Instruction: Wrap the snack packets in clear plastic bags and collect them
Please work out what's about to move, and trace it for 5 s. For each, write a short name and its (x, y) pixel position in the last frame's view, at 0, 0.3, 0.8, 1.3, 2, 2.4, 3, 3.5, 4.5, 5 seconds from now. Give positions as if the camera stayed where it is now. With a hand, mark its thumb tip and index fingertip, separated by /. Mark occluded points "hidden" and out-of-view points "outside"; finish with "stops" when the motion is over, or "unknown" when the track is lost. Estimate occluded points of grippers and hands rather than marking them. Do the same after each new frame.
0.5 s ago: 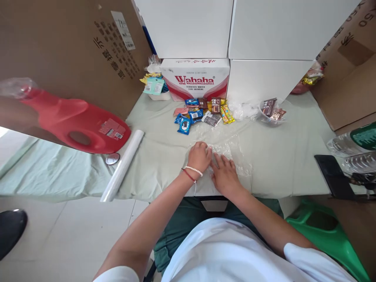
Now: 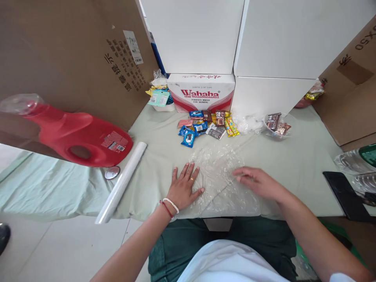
brown snack packet: (207, 115) (207, 115) (204, 115) (226, 117) (223, 162) (231, 157) (229, 173) (217, 169) (221, 170) (220, 170)
brown snack packet: (220, 118) (220, 118) (220, 118) (221, 122) (226, 169) (220, 181) hidden hidden hidden hidden
right hand: (236, 177)/(230, 176) (222, 136)/(219, 137) (201, 118)/(207, 114) (221, 122)/(230, 119) (225, 171)/(218, 168) (228, 168)/(234, 159) (234, 180)/(231, 172) (220, 174)/(217, 168) (230, 183)/(227, 174) (249, 198)/(242, 198)

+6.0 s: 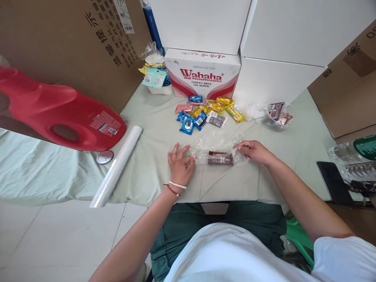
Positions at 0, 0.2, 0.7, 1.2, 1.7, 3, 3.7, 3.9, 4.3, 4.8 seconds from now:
clear plastic sheet: (217, 151) (215, 152) (216, 153) (210, 157) (218, 157) (207, 156) (287, 112) (283, 115) (290, 111) (290, 111)
brown snack packet: (220, 158) (220, 158) (218, 158) (212, 156) (214, 158) (206, 156) (287, 112) (283, 115) (290, 111) (290, 111)
left hand: (194, 159)/(195, 163) (185, 154)/(182, 155) (207, 169)/(218, 158) (181, 159)/(188, 156) (213, 156)/(214, 156) (185, 177)/(188, 171) stops
right hand: (236, 148)/(236, 151) (242, 145)/(241, 146) (214, 139)/(214, 134) (222, 165)/(209, 162) (221, 166)/(214, 167) (206, 159)/(208, 154) (289, 102)/(284, 102) (288, 104)/(283, 103) (262, 91)/(256, 90) (254, 95)/(251, 94)

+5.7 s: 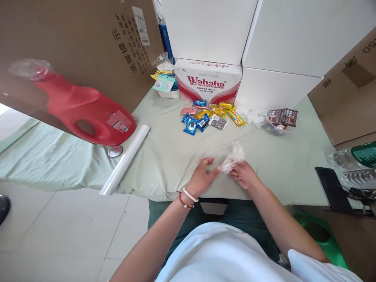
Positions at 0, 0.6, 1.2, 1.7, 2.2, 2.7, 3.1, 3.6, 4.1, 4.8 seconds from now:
clear plastic sheet: (233, 157) (212, 162) (218, 166) (220, 166) (219, 174) (218, 171) (218, 174) (219, 175) (210, 169) (222, 169)
left hand: (222, 166)/(217, 161) (209, 157)/(203, 157) (215, 172)/(209, 166) (218, 164)/(213, 167) (214, 168)/(209, 170) (215, 169)/(211, 171) (214, 170)/(209, 168) (203, 158)/(209, 168) unknown
right hand: (227, 166)/(230, 166) (233, 180)/(230, 181) (227, 166)/(227, 168) (225, 166)/(224, 169) (227, 169)/(223, 169) (229, 171)/(226, 168) (220, 169)/(223, 172) (230, 170)/(225, 167) (225, 154)/(229, 160) (245, 147)/(247, 148)

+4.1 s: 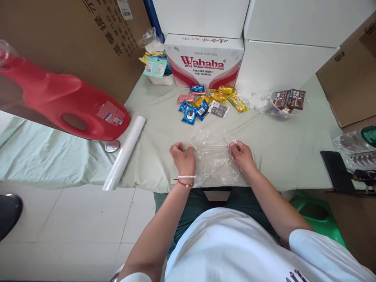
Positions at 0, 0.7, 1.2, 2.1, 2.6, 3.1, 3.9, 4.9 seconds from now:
clear plastic sheet: (213, 159) (224, 158) (219, 161) (220, 159) (221, 159) (222, 159) (222, 157) (220, 157)
white and dark gray snack packet: (219, 110) (219, 110) (219, 110) (237, 116) (212, 150) stops
blue cookie packet: (197, 89) (197, 89) (197, 89) (197, 89) (197, 89) (197, 89) (232, 108) (211, 153)
right hand: (228, 143)/(231, 149) (248, 135)/(250, 136) (243, 158)/(237, 157) (235, 120)/(240, 112) (215, 159)/(210, 145) (211, 94)/(210, 96) (234, 110)/(237, 115) (214, 161)/(208, 148)

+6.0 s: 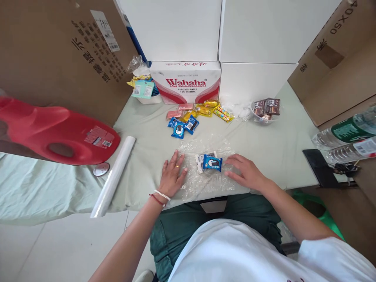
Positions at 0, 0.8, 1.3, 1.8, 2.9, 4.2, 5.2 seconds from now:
clear plastic sheet: (207, 167) (203, 155) (200, 156) (202, 153) (203, 159) (209, 160) (204, 153)
white and dark gray snack packet: (203, 162) (203, 162) (202, 162) (202, 162) (197, 158) (200, 158) (202, 152)
blue cookie packet: (213, 163) (213, 163) (212, 161) (207, 163) (202, 158) (205, 161) hidden
left hand: (185, 169)/(184, 154) (182, 163)/(182, 164) (180, 184)/(182, 179) (206, 169)/(206, 159) (186, 155)/(177, 150) (209, 168)/(209, 157) (183, 183)/(187, 179)
right hand: (225, 173)/(221, 163) (226, 150)/(226, 153) (210, 159)/(207, 154) (203, 154)/(201, 157) (203, 167)/(192, 164) (221, 157)/(221, 157) (205, 159)/(202, 156)

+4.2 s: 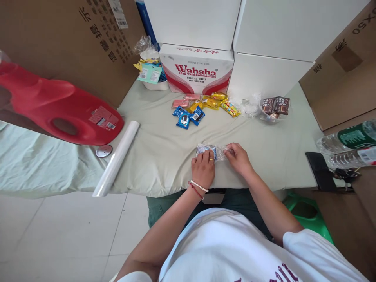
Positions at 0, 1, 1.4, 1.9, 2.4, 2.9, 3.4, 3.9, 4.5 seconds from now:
clear plastic sheet: (212, 153) (207, 145) (212, 167) (279, 118) (268, 109) (272, 109) (280, 109) stops
white and dark gray snack packet: (203, 150) (207, 145) (212, 167) (280, 118) (268, 109) (272, 109) (280, 109) stops
clear plastic sheet: (250, 105) (250, 105) (250, 105) (250, 105) (250, 105) (250, 104) (244, 113) (223, 161) (221, 164)
left hand: (212, 160)/(213, 150) (186, 172)/(190, 169) (209, 169)/(205, 159) (188, 170)/(187, 166) (184, 173)/(188, 168) (184, 174)/(189, 169) (191, 167)/(193, 163) (215, 160)/(214, 166) (220, 166)/(214, 166)
right hand: (225, 151)/(225, 152) (209, 152)/(206, 148) (219, 161)/(213, 160) (288, 112)/(281, 110) (273, 109)/(266, 107) (260, 99)/(257, 97) (251, 113)/(252, 114) (239, 150)/(237, 152) (222, 161)/(221, 162)

